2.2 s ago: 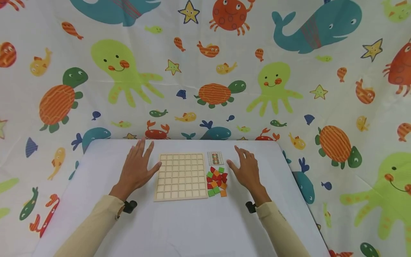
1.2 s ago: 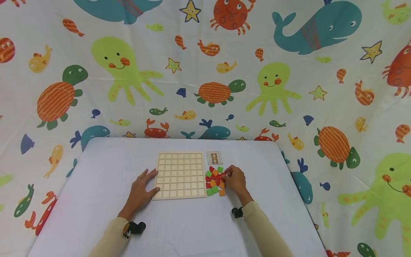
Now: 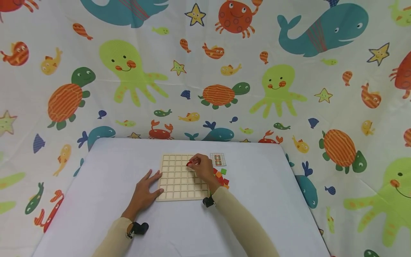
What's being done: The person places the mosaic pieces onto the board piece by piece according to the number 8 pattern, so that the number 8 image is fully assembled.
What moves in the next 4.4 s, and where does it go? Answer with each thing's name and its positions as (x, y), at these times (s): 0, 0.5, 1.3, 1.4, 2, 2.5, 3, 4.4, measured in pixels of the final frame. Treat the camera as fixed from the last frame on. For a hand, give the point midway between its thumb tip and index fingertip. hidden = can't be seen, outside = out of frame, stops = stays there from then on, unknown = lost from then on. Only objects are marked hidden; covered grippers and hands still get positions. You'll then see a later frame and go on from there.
red quarter-circle tile: (189, 164) (178, 163) stops
orange square tile: (218, 174) (218, 174) (218, 174) (218, 174) (218, 174) (218, 173) (219, 174) (183, 162)
right hand: (185, 163) (175, 162) (183, 164) (188, 165) (215, 169) (215, 173) (217, 173) (181, 162)

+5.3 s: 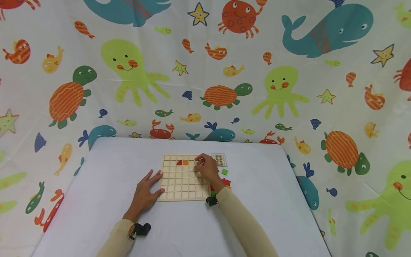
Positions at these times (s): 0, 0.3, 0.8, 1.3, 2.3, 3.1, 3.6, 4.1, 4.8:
red quarter-circle tile: hidden hidden (216, 170) (216, 166) (202, 165) (192, 163) stops
right hand: (191, 165) (206, 167) (212, 171) (211, 170) (199, 166) (191, 162) (189, 163) (191, 164) (213, 169)

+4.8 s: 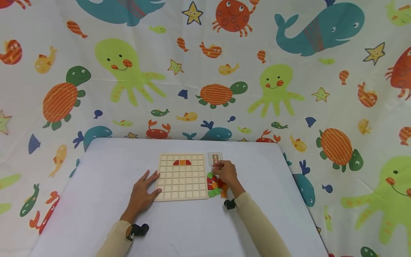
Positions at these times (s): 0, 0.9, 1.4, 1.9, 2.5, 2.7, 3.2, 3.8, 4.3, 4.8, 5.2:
green square tile: (210, 175) (208, 171) (188, 168) (176, 168) stops
green square tile: (219, 172) (219, 172) (219, 172) (219, 172) (219, 172) (219, 172) (219, 172) (218, 172) (210, 168) (190, 167) (188, 168)
right hand: (209, 168) (204, 171) (184, 168) (173, 168) (173, 169) (177, 168) (202, 167) (216, 172) (207, 168) (188, 167) (185, 167)

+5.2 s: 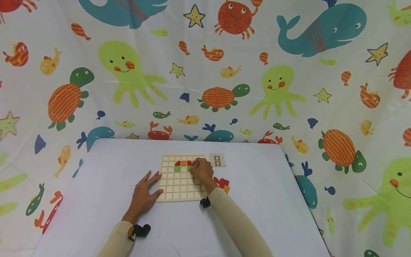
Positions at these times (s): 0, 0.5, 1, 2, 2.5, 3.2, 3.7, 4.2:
red quarter-circle tile: hidden hidden (216, 179) (206, 173) (193, 166) (180, 167) (179, 173) (178, 175)
right hand: (187, 168) (194, 169) (211, 173) (202, 172) (189, 168) (176, 169) (174, 175) (173, 176)

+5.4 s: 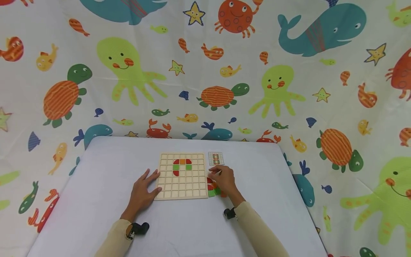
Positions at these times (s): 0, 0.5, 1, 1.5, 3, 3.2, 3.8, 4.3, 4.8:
orange square tile: hidden (215, 184) (215, 182) (198, 173) (182, 173) stops
red quarter-circle tile: (209, 181) (209, 181) (209, 181) hidden hidden hidden (209, 180) (207, 176) (190, 171)
right hand: (204, 173) (209, 184) (211, 181) (195, 172) (185, 172) (193, 172) (206, 181) (202, 178) (185, 174)

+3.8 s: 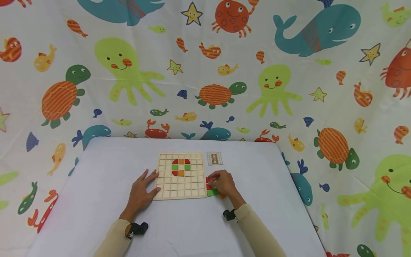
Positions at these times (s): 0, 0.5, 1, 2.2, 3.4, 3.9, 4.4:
red quarter-circle tile: (208, 180) (205, 175) (188, 171) stops
red quarter-circle tile: (209, 188) (209, 188) hidden hidden (209, 187) (210, 191) (203, 177)
right hand: (205, 181) (201, 178) (183, 174) (184, 172) (204, 188) (206, 192) (198, 180)

